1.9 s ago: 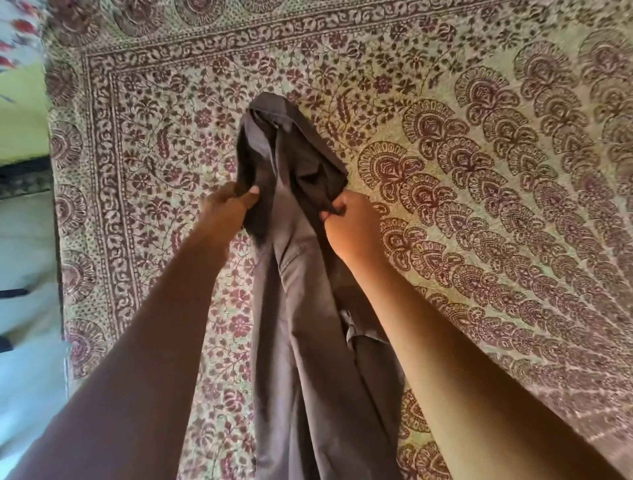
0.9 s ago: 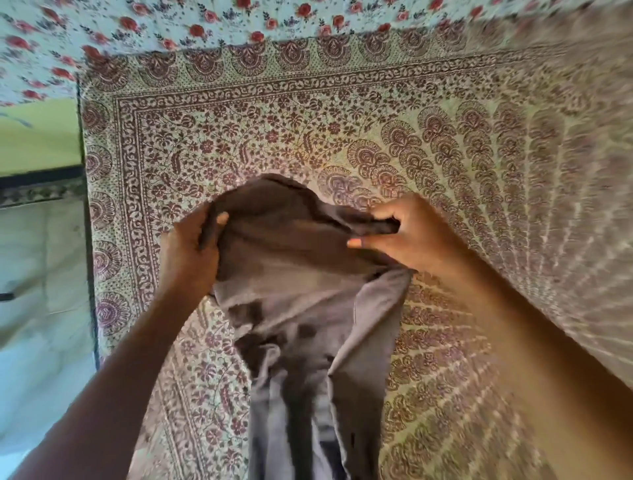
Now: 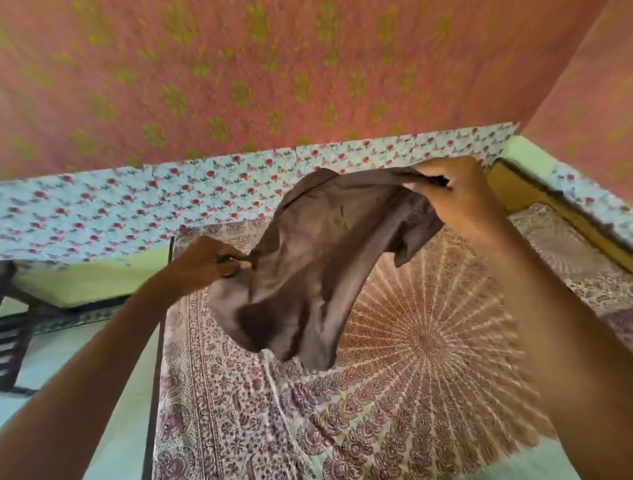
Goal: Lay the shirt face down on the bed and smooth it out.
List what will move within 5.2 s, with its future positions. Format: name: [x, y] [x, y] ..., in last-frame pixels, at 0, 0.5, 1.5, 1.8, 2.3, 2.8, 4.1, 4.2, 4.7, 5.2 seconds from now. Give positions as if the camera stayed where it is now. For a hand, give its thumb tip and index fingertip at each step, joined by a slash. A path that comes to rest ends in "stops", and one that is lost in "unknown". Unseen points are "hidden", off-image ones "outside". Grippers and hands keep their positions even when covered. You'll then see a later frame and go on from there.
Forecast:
brown long-sleeved shirt: [312, 267] [409, 249] [428, 281] [433, 282] [473, 298] [504, 366] [397, 322] [395, 324] [380, 334] [373, 342]
left hand: [245, 267]/[252, 264] [330, 259]/[331, 275] [351, 259]/[333, 245] [357, 226]/[350, 229] [407, 219]/[404, 227] [533, 337]/[496, 352] [333, 244]/[327, 246] [330, 247]/[325, 249] [321, 263]/[319, 257] [334, 254]/[330, 254]
right hand: [408, 181]/[404, 169] [561, 168]/[545, 157] [589, 194]/[577, 183] [563, 219]/[553, 208] [603, 217]/[597, 210] outside [451, 236]/[447, 235] [446, 237]/[439, 234] [409, 248]/[405, 244] [375, 250]/[375, 252]

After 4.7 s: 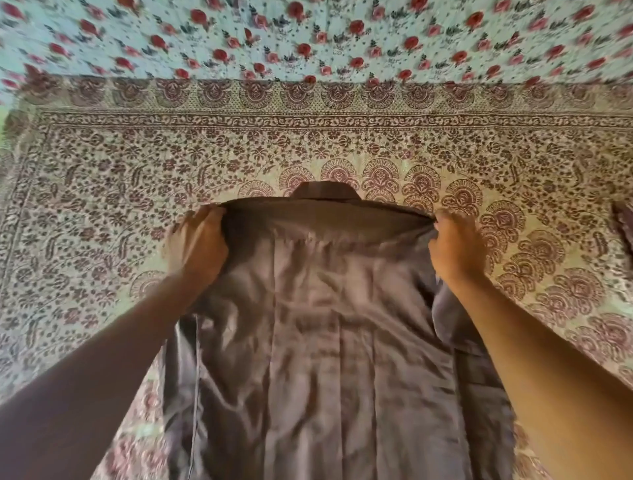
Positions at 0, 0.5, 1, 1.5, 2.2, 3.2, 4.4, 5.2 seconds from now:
brown long-sleeved shirt: [326, 361] [323, 348] [316, 332] [322, 341] stops
left hand: [211, 230]/[220, 211] [291, 193]/[284, 189] [313, 250]/[304, 224] [312, 250]/[297, 214] [311, 250]/[298, 213] [310, 419]/[296, 372] outside/[241, 476] outside
right hand: [443, 235]/[439, 219] [375, 205]/[374, 209] [322, 261]/[328, 231] [355, 231]/[372, 206] [310, 281]/[318, 246] [315, 357]/[327, 324] outside/[323, 453] outside

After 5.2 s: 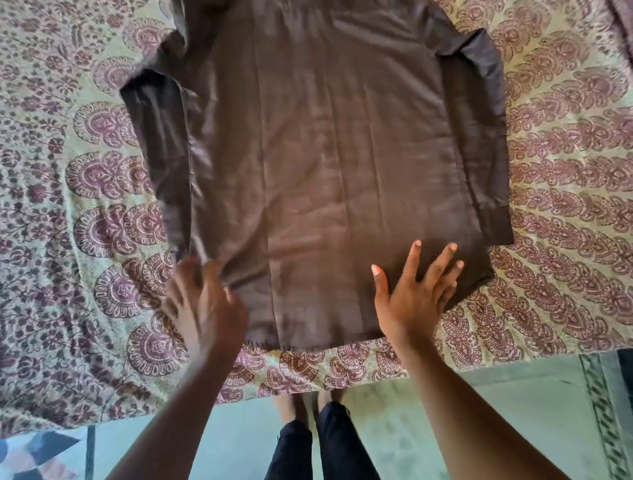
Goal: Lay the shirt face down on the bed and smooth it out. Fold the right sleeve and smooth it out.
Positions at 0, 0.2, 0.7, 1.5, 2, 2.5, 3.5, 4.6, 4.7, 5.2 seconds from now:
brown long-sleeved shirt: [321, 158] [321, 158] [321, 158] [321, 158] [321, 158] [321, 158] [309, 153] [444, 43] [447, 39] [459, 40]
left hand: [230, 300]/[219, 266] [300, 293]/[261, 239] [338, 318]/[312, 232] [284, 319]/[235, 262] [350, 293]/[326, 226] [409, 308]/[395, 233] [563, 85]/[527, 118] [621, 15]/[626, 10] [609, 19]/[617, 14] [626, 22]/outside
right hand: [378, 269]/[417, 246] [348, 250]/[359, 215] [363, 237]/[385, 202] [322, 248]/[332, 206] [381, 252]/[388, 216] [433, 240]/[436, 202] [539, 159]/[531, 136] outside outside outside

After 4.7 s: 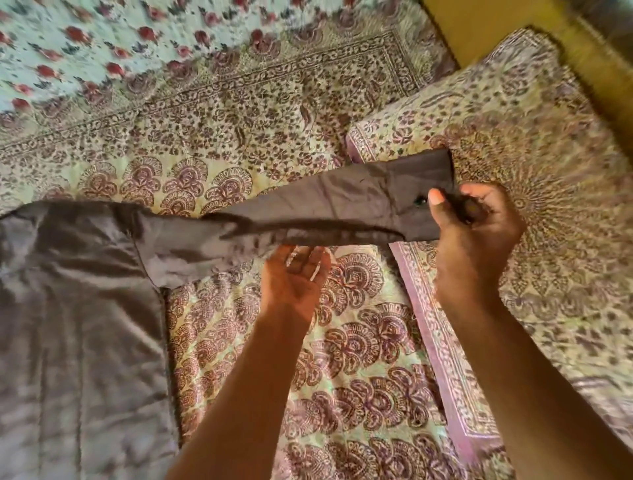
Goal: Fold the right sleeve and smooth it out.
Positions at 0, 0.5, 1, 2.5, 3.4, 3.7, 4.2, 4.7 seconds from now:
brown long-sleeved shirt: [69, 351] [102, 336] [93, 338] [68, 413] stops
left hand: [300, 247]/[305, 241] [335, 233]/[315, 204] [348, 257]/[338, 222] [144, 302]/[103, 245] [182, 293]/[191, 241] [269, 264]/[257, 227] stops
right hand: [433, 195]/[453, 192] [431, 184]/[454, 167] [395, 243]/[388, 235] [121, 251]/[129, 218] [257, 258]/[269, 224] [296, 263]/[304, 226] [336, 256]/[350, 205] [351, 256]/[365, 212]

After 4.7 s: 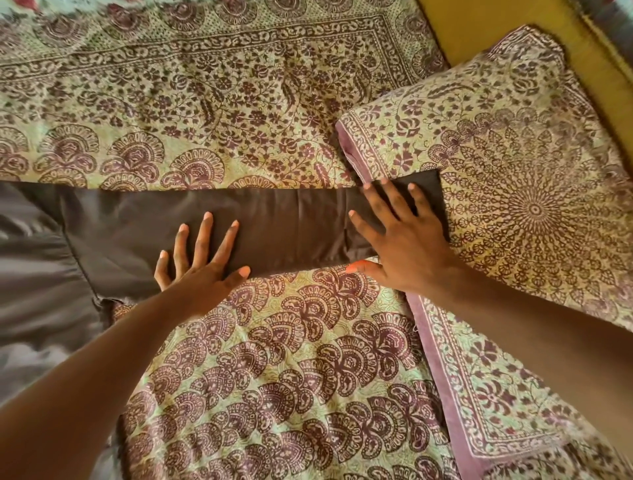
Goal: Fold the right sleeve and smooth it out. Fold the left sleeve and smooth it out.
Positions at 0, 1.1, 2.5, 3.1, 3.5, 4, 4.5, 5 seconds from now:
left hand: [250, 266]/[236, 225] outside/[2, 444] outside outside outside outside outside outside
right hand: [349, 262]/[361, 211] outside/[64, 440] outside outside outside outside outside outside

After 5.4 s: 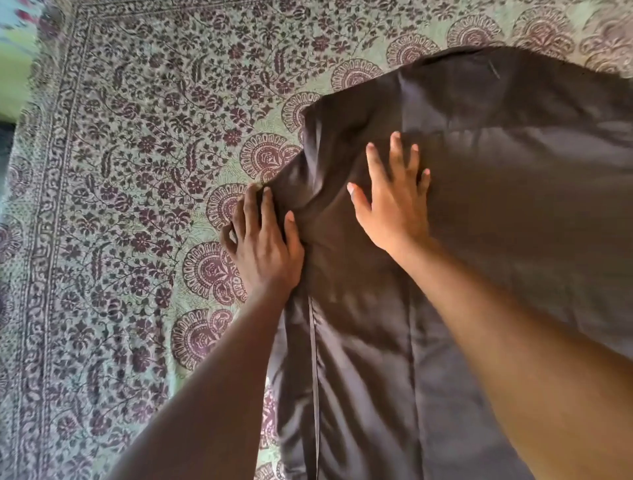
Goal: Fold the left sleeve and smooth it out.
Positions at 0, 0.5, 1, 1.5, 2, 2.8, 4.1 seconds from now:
brown long-sleeved shirt: [480, 292] [481, 294] [491, 311] [488, 316] [487, 313] [369, 321] [268, 251]
left hand: [288, 216]/[266, 194] [253, 183]/[257, 190] [259, 279]/[254, 276] [284, 336]/[265, 318] [207, 323]/[209, 296] [1, 254]/outside [18, 225]/[15, 209]
right hand: [353, 189]/[371, 153] [319, 162]/[325, 135] [311, 274]/[312, 281] [278, 210]/[273, 206] [310, 225]/[315, 224] [194, 241]/[208, 232] [150, 189]/[145, 168]

